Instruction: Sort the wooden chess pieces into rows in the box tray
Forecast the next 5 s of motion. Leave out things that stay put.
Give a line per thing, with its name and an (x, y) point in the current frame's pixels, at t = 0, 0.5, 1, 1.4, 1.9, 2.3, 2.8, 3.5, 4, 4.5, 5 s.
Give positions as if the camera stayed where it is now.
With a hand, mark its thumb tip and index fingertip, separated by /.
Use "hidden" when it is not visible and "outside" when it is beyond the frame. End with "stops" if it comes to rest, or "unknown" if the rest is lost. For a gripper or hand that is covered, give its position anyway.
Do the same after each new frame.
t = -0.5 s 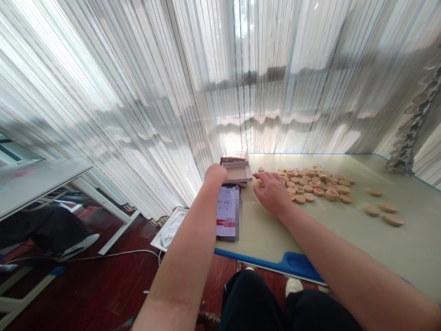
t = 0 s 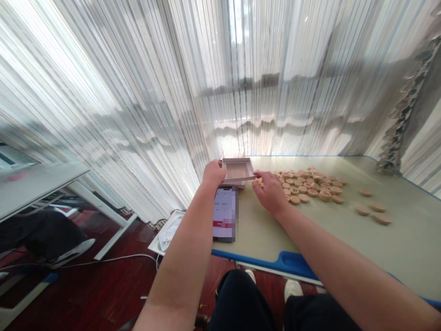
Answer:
shallow white cardboard box tray: (238, 170) (243, 172) (261, 175) (313, 187) (320, 183) (336, 203) (323, 233) stops
left hand: (223, 170)/(223, 167) (228, 168)/(227, 170) (247, 171)/(245, 156) (249, 163)/(250, 167) (277, 190)/(272, 184) (305, 182)/(305, 185) (294, 205)/(292, 207) (300, 193)/(294, 198) (303, 192)/(294, 196) (293, 188)/(286, 191) (291, 185)/(288, 192)
right hand: (254, 182)/(252, 175) (261, 173)/(258, 169) (276, 177)/(278, 169) (326, 186)/(325, 172) (345, 191)/(336, 159) (342, 185)/(333, 178) (327, 206)/(326, 210) (316, 194)/(312, 195) (316, 192)/(311, 191) (314, 196)/(309, 193) (312, 195)/(310, 192)

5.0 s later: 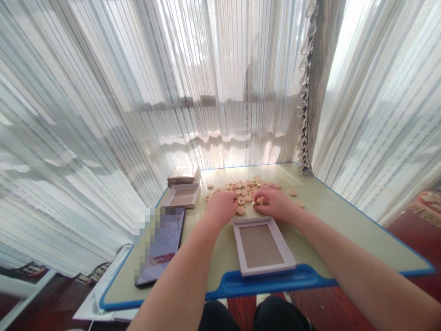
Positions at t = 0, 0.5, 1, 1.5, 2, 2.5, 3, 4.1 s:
left hand: (236, 201)/(236, 207) (238, 201)/(238, 207) (244, 213)/(244, 214) (244, 210)/(244, 210) (243, 206)/(245, 208) (241, 200)/(240, 203) (233, 201)/(237, 204) (239, 202)/(238, 205)
right hand: (256, 207)/(254, 205) (256, 208)/(253, 209) (253, 206)/(250, 207) (258, 205)/(255, 206) (260, 204)/(256, 204) (261, 202)/(259, 204) (268, 194)/(262, 195) (263, 208)/(259, 205)

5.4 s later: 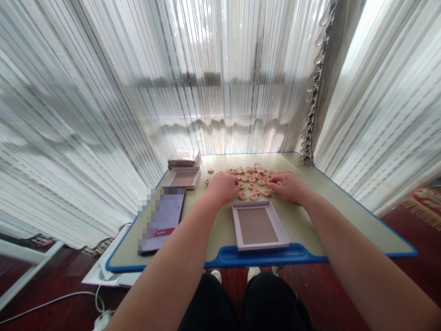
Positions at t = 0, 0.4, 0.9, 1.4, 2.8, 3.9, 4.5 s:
left hand: (238, 187)/(238, 189) (237, 187)/(235, 186) (239, 191)/(238, 190) (239, 191)/(237, 192) (229, 191)/(238, 184) (237, 182)/(238, 182) (227, 184)/(237, 177)
right hand: (267, 185)/(266, 187) (272, 186)/(273, 188) (271, 193)/(271, 191) (269, 186)/(271, 191) (268, 183)/(269, 187) (267, 181)/(266, 184) (266, 182)/(263, 174)

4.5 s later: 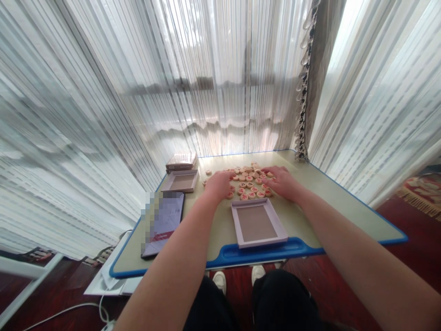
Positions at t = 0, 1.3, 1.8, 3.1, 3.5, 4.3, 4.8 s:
left hand: (225, 184)/(235, 176) (195, 172)/(198, 167) (206, 172)/(214, 168) (253, 184)/(249, 185) (251, 183)/(248, 184) (251, 178)/(248, 184) (248, 182)/(247, 186)
right hand: (263, 179)/(261, 172) (254, 182)/(252, 180) (260, 178)/(257, 174) (259, 178)/(258, 178) stops

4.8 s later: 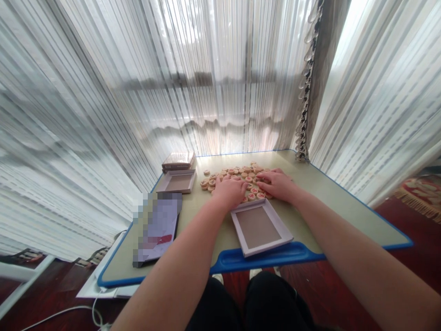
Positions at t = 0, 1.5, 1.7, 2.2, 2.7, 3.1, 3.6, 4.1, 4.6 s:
right hand: (257, 182)/(256, 179) (280, 183)/(277, 184) (277, 186)/(276, 187) (273, 184)/(271, 183) (272, 183)/(266, 182) (273, 184)/(267, 183) (274, 182)/(267, 183) (271, 178)/(266, 180) (271, 177)/(267, 179)

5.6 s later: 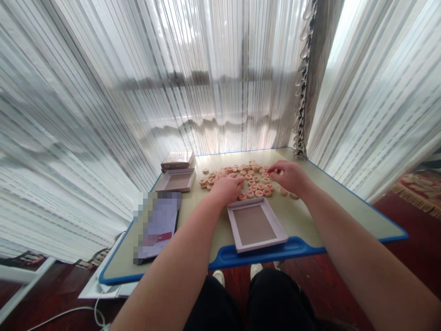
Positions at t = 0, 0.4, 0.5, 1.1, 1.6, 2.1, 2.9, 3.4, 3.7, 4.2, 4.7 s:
round wooden chess piece: (294, 195) (294, 195) (294, 195) (294, 195) (294, 195) (294, 195) (294, 195) (289, 210) (286, 211) (278, 200) (274, 198)
round wooden chess piece: (284, 191) (284, 191) (284, 191) (284, 191) (284, 191) (284, 191) (279, 196) (273, 197) (273, 197) hidden hidden
left hand: (243, 184)/(246, 181) (242, 182)/(244, 181) (243, 182)/(246, 180) (249, 180)/(245, 175) (249, 179)/(244, 175) (247, 179)/(244, 181) (248, 176)/(241, 187) (245, 171)/(244, 177) (245, 171)/(244, 179) (249, 173)/(244, 185) (249, 174)/(245, 185)
right hand: (271, 174)/(267, 175) (270, 175)/(266, 177) (270, 175)/(266, 177) (279, 167)/(280, 171) (281, 175)/(287, 171) (287, 177)/(283, 179) (280, 186)/(282, 186) (273, 198)/(277, 192) (287, 215)/(286, 201) (276, 204)/(280, 195) (277, 203)/(283, 200)

